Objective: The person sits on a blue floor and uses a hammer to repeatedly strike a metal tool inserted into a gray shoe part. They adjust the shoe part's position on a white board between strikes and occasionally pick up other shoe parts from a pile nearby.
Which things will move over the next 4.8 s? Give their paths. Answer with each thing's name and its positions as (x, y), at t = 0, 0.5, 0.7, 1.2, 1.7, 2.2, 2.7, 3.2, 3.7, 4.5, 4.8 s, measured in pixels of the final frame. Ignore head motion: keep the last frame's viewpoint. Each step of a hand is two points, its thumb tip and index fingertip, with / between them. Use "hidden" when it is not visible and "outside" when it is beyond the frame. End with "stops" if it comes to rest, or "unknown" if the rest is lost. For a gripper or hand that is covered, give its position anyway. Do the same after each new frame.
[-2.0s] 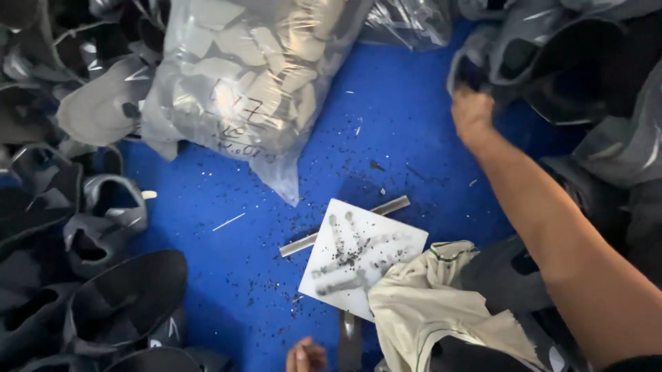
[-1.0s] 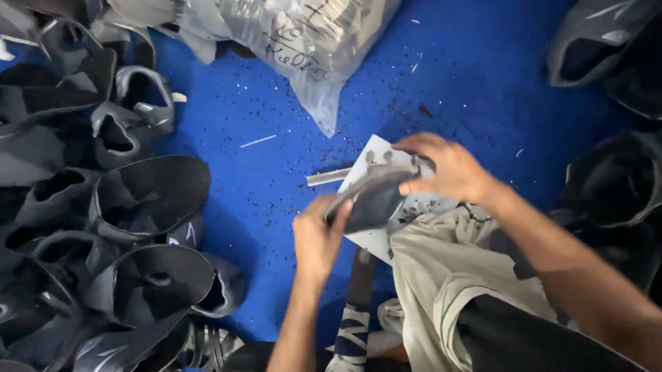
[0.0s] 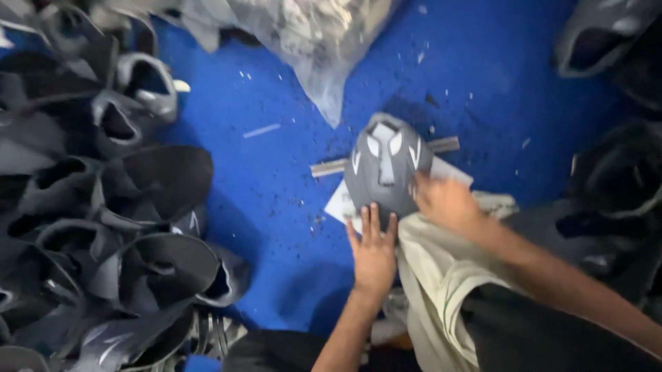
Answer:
flat metal bar hammer with wrapped handle: (363, 293) (363, 299) (357, 312) (332, 308) (339, 242) (369, 227) (380, 209) (338, 296) (294, 321) (250, 357) (362, 224)
small metal hole punch: hidden (396, 161) (391, 160) (393, 180) (395, 152) (400, 144) (396, 145) (392, 145) (397, 125) (374, 158) (372, 163)
left hand: (391, 247)/(392, 215) (375, 317)/(347, 296) (378, 335)/(343, 312) (385, 265)/(364, 254) (378, 279)/(357, 271) (386, 260)/(367, 255) (388, 245)/(369, 237) (380, 245)/(363, 238) (372, 261)/(334, 246) (353, 302)/(328, 304) (374, 252)/(356, 250)
right hand: (420, 196)/(419, 175) (392, 164)/(390, 162) (391, 170)/(388, 168) (394, 182)/(381, 179) (391, 150)/(386, 154) (397, 146)/(390, 148) (395, 164)/(383, 165) (394, 151)/(384, 152) (392, 124)/(390, 128) (369, 165)/(367, 166) (372, 175)/(360, 170)

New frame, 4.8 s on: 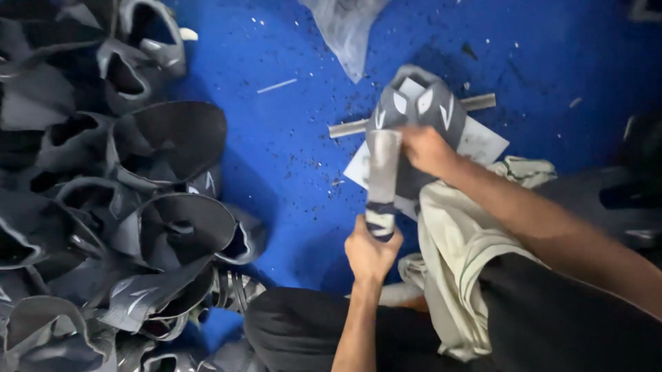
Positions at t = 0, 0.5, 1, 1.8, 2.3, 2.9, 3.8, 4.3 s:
flat metal bar hammer with wrapped handle: (382, 194) (374, 201) (342, 291) (361, 187) (372, 187) (371, 281) stops
small metal hole punch: (394, 129) (391, 138) (394, 111) (406, 82) (404, 92) (644, 19) hidden hidden
gray shoe upper: (416, 129) (411, 134) (410, 138) (408, 142) (407, 142) (418, 119) hidden hidden
gray shoe upper: outside outside outside outside outside outside (434, 117) (406, 143)
left hand: (393, 223)/(374, 221) (391, 220)/(372, 220) (390, 227)/(360, 217) (389, 219)/(368, 214) (390, 230)/(372, 219) (393, 98)/(373, 88) (381, 120)/(376, 107) (388, 208)/(402, 169)
right hand: (394, 142)/(381, 136) (395, 138)/(384, 131) (391, 125)/(386, 124) (394, 86)/(389, 88) (396, 105)/(391, 99) (617, 14)/outside (429, 120)/(431, 92) (461, 174)/(432, 138)

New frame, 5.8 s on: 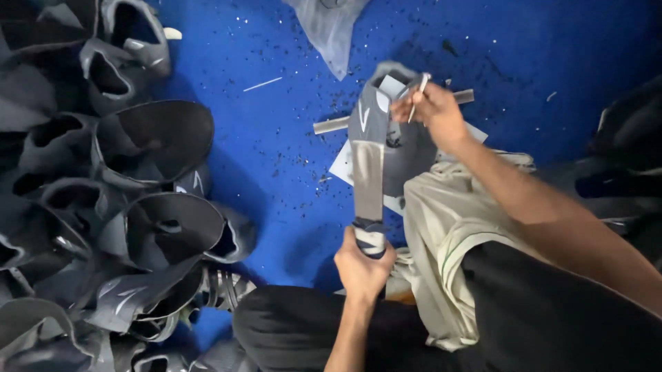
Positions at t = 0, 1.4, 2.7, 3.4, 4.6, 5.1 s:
flat metal bar hammer with wrapped handle: (368, 207) (348, 179) (276, 248) (305, 304) (364, 178) (366, 184)
small metal hole punch: (418, 97) (404, 96) (380, 125) (381, 118) (390, 91) (390, 89)
left hand: (387, 243)/(367, 235) (386, 214)/(359, 209) (364, 264)/(332, 261) (365, 246)/(335, 244) (382, 211)/(360, 202) (379, 225)/(357, 216)
right hand: (414, 94)/(406, 100) (398, 94)/(391, 99) (374, 128)/(369, 128) (377, 125)/(376, 129) (384, 89)/(382, 93) (389, 95)/(378, 96)

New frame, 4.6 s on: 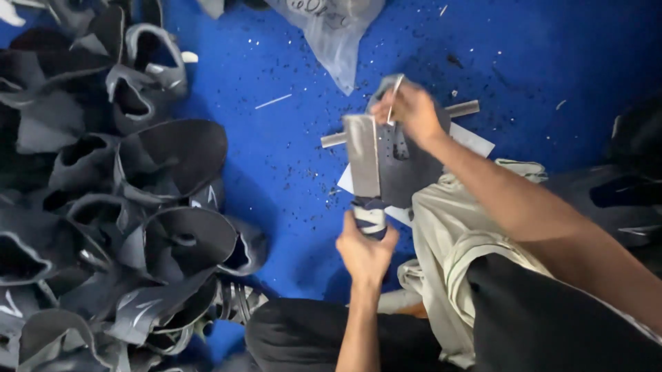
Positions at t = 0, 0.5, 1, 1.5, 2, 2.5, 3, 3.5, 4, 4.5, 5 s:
flat metal bar hammer with wrapped handle: (366, 186) (370, 191) (375, 276) (375, 276) (375, 276) (375, 276) (374, 265) (282, 303) (361, 199) (386, 197) (343, 275)
small metal hole punch: (394, 99) (394, 97) (453, 96) hidden hidden hidden (406, 134) (406, 144) (408, 117) (410, 131) (404, 129)
gray shoe upper: (403, 147) (396, 144) (396, 130) hidden hidden hidden hidden hidden hidden hidden hidden
gray shoe upper: hidden hidden outside (506, 14) (394, 85) (397, 142) (400, 137) (402, 138) (402, 139) (402, 138) (397, 146)
left hand: (388, 218)/(366, 209) (386, 232)/(364, 223) (371, 125)/(350, 117) (320, 187)/(331, 170) (358, 78)/(358, 61) (388, 201)/(400, 172) (390, 298)/(355, 262) (378, 286)/(325, 258) (395, 243)/(373, 240) (406, 234)/(385, 221) (394, 226)/(368, 222)
right hand: (388, 98)/(386, 102) (393, 104)/(383, 104) (440, 101)/(438, 95) (502, 78)/(498, 61) (411, 86)/(412, 56) (453, 179)/(425, 150) (399, 136)/(397, 136) (406, 148)/(395, 147) (406, 113)/(402, 119) (418, 136)/(402, 132) (401, 129)/(394, 131)

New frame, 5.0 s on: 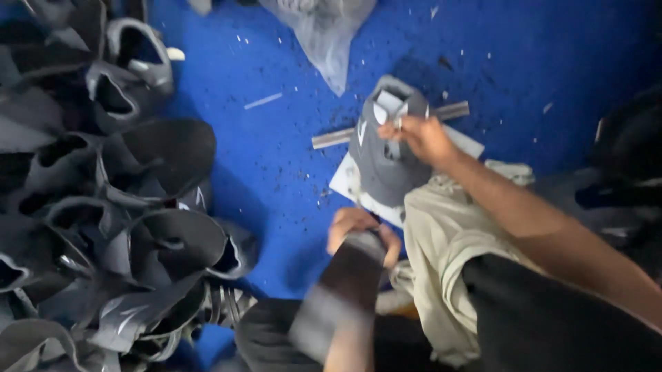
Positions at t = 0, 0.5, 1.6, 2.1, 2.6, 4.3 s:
flat metal bar hammer with wrapped handle: (344, 284) (329, 299) (330, 212) (363, 195) (356, 187) (351, 256)
small metal hole punch: (398, 125) (401, 103) (373, 125) (377, 118) (380, 113) (457, 82)
gray shoe upper: (391, 143) (391, 137) (394, 135) (398, 131) (397, 133) (386, 139)
left hand: (388, 225)/(363, 221) (385, 223)/(363, 218) (365, 239)/(344, 241) (380, 223)/(360, 224) (378, 217)/(357, 213) unknown
right hand: (395, 125)/(388, 128) (395, 112)/(388, 115) (371, 122)/(368, 124) (386, 150)/(375, 142) (383, 119)/(383, 120) (441, 89)/(438, 79)

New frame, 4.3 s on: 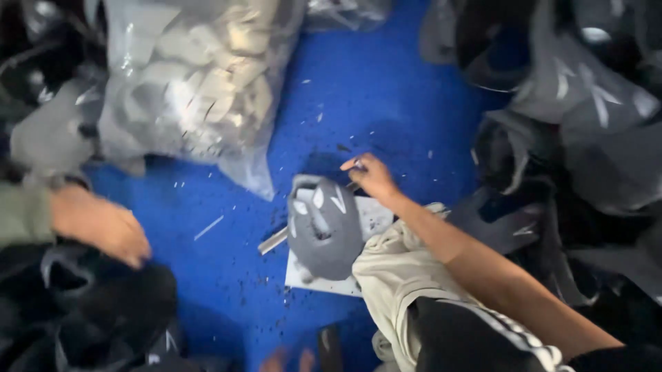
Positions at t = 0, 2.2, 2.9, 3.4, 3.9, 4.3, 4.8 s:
flat metal bar hammer with wrapped handle: (331, 349) (331, 349) (331, 349) (331, 349) (341, 371) outside (299, 309)
small metal hole punch: (359, 165) (406, 159) hidden hidden (329, 225) (326, 227) (323, 207)
gray shoe upper: hidden (347, 157) (291, 186) (322, 232) (324, 229) stops
right hand: (350, 175)/(345, 168) (388, 166)/(387, 154) (329, 172)/(293, 162) (377, 234)/(344, 220) (325, 226)/(322, 227) (330, 229)/(322, 234) (321, 205)/(318, 211)

